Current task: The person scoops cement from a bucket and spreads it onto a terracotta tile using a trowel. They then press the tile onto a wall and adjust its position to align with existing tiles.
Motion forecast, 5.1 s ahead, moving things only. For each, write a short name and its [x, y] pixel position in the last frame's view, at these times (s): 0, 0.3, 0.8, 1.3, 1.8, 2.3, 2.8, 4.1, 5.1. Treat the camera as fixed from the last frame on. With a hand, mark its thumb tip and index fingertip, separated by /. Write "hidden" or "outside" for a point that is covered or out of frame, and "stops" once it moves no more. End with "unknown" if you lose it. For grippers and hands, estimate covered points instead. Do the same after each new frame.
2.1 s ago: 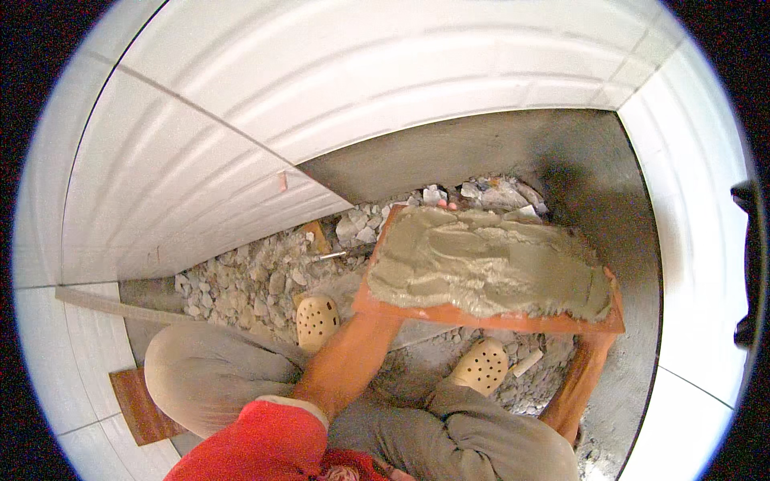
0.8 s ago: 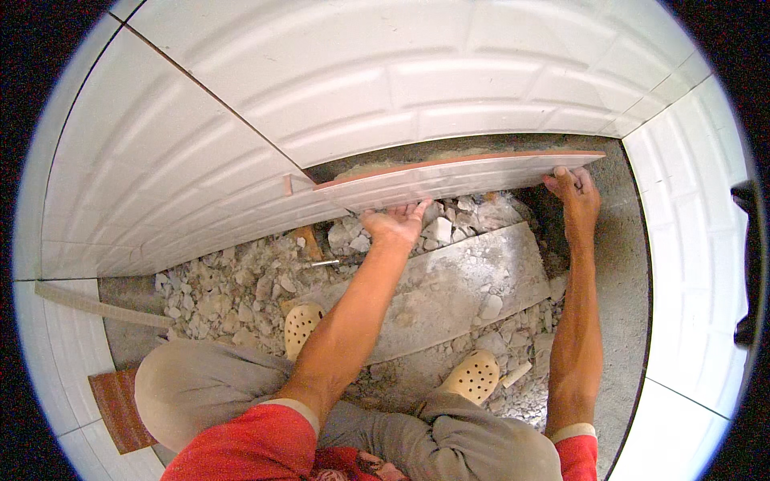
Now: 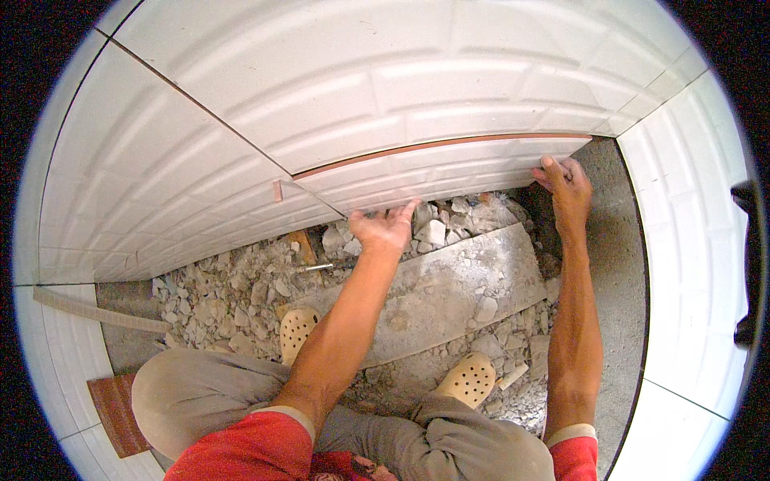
white embossed terracotta tile: [443, 172] [440, 170] [443, 168] [444, 164] [446, 166] [454, 164] [440, 165] [449, 165] [459, 162]
left hand: [356, 207]/[383, 196] [355, 204]/[383, 202] [355, 202]/[386, 198] [364, 192]/[389, 186] [362, 192]/[384, 188] [368, 183]/[389, 193] [382, 188]/[394, 192] [376, 185]/[398, 194] [389, 182]/[406, 201]

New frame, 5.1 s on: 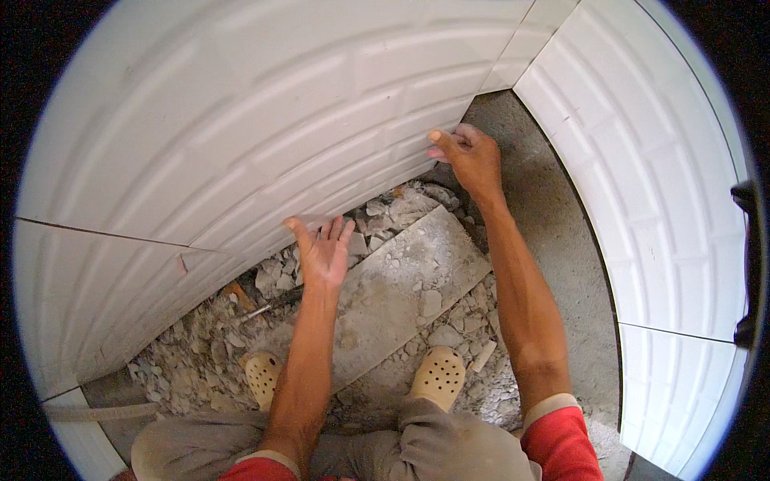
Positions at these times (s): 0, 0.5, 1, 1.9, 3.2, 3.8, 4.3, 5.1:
white embossed terracotta tile: [351, 177] [333, 185] [334, 185] [333, 183] [309, 175] [287, 195] [287, 193] [323, 184]
left hand: [286, 225]/[318, 227] [294, 219]/[317, 208] [294, 218]/[318, 206] [278, 218]/[309, 206] [260, 207]/[302, 207] [269, 206]/[301, 190] [269, 199]/[307, 182] [281, 216]/[308, 201]
right hand: [435, 132]/[447, 149] [442, 131]/[446, 137] [438, 136]/[445, 132] [507, 284]/[510, 277] [478, 433]/[483, 431] [430, 459]/[433, 455] [409, 460]/[414, 456] [446, 475]/[455, 472]

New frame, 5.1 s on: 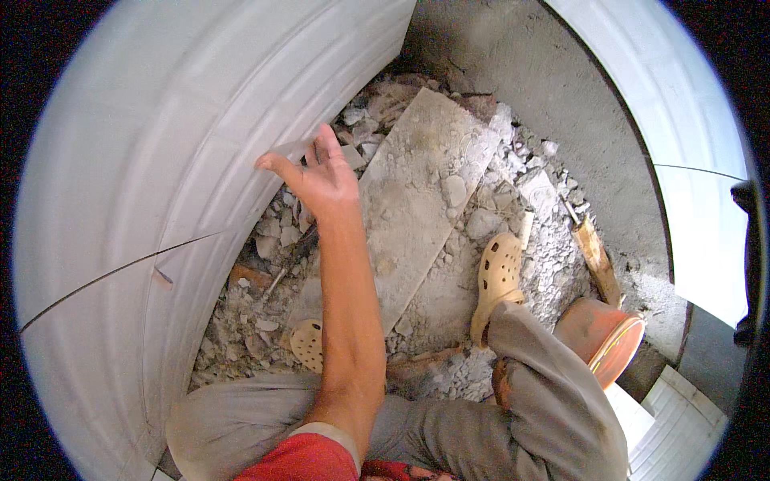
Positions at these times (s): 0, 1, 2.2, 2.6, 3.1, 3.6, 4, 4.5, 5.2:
small metal nail: hidden hidden hidden [343, 143] [345, 136] [338, 126] [328, 131] stops
left hand: [255, 164]/[277, 136] [250, 165]/[275, 141] [250, 178]/[293, 160] [250, 180]/[296, 161] [248, 178]/[294, 160] [245, 174]/[290, 157] [248, 175]/[291, 158] [250, 180]/[293, 162] [251, 178]/[295, 165]
right hand: [521, 367]/[528, 361] [404, 143]/[391, 129] [364, 177]/[350, 162] [366, 144]/[360, 139] [348, 136]/[345, 136] [340, 125]/[338, 127] [331, 135]/[322, 131] [328, 130]/[322, 134] [333, 138]/[327, 132]

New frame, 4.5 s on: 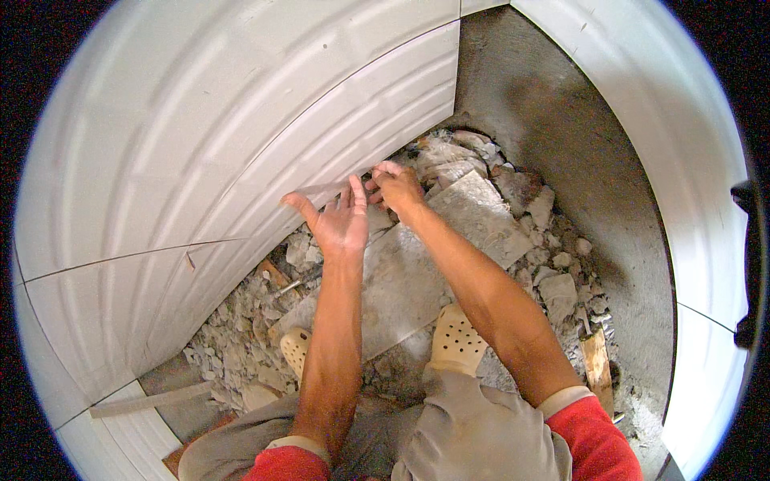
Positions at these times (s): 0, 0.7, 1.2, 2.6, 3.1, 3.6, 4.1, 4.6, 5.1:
white embossed terracotta tile: [334, 142] [337, 141] [341, 134] [347, 137] [350, 136] [350, 143] stops
left hand: [285, 202]/[339, 190] [285, 201]/[340, 193] [290, 202]/[340, 192] [295, 202]/[341, 194] [340, 195]/[340, 182] [365, 182]/[365, 179] [364, 186]/[370, 177] [362, 184]/[367, 174] [376, 173]/[378, 169]
right hand: [373, 172]/[368, 173] [376, 180]/[375, 172] [376, 183]/[373, 179] [380, 176]/[377, 175] [381, 175]/[378, 171] [381, 176]/[379, 172] [385, 174]/[382, 168] [382, 179]/[379, 177] [392, 174]/[390, 170]

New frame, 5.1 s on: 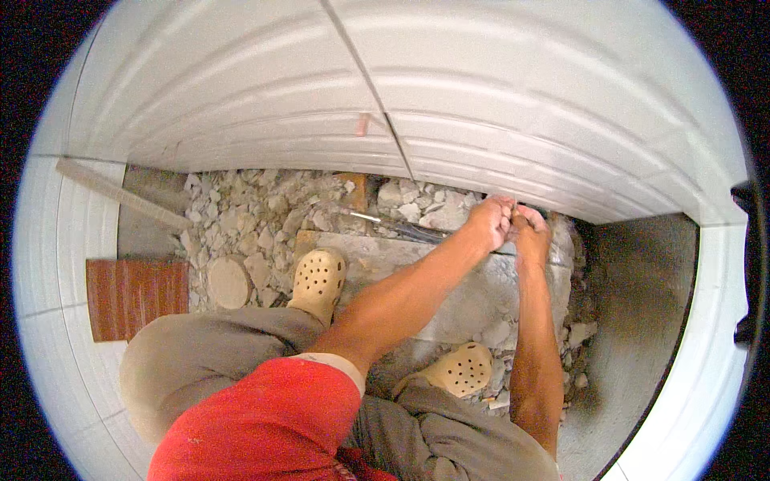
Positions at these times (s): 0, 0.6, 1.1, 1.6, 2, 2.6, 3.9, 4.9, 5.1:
claw hammer with black grip: [380, 221] [380, 221] [380, 221] [380, 221] [380, 221] [377, 221] [566, 258] [566, 257] [564, 265]
right hand: [515, 213]/[514, 208] [513, 213]/[513, 210] [510, 213]/[507, 211] [515, 215]/[512, 213] [483, 257]/[489, 247] [391, 244]/[395, 217] [581, 272]/[592, 255] [579, 275]/[592, 265] [579, 287]/[588, 271]

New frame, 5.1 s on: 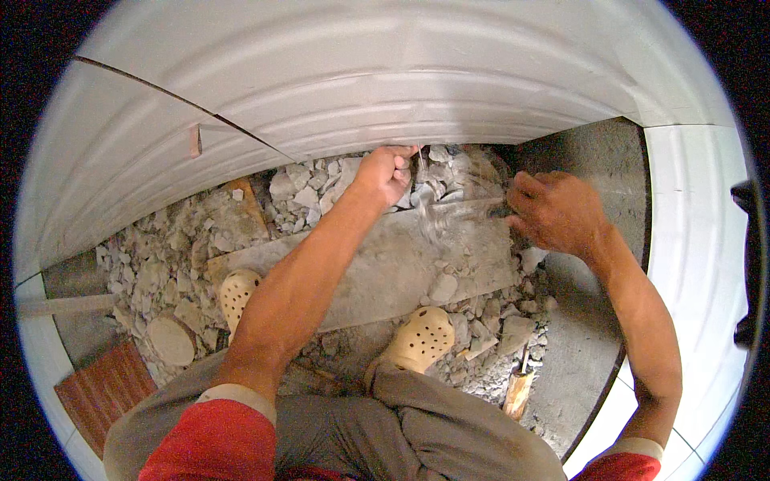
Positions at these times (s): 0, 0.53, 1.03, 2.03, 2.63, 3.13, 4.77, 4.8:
claw hammer with black grip: [493, 206] [495, 192] [494, 212] [492, 194] [492, 222] [487, 217] [451, 255] [444, 247]
right hand: [518, 220]/[523, 200] [517, 204]/[526, 183] [514, 220]/[518, 197] [513, 198]/[517, 172] [515, 235]/[521, 211] [511, 221]/[515, 199] [447, 260]/[425, 267] [440, 252]/[418, 256]

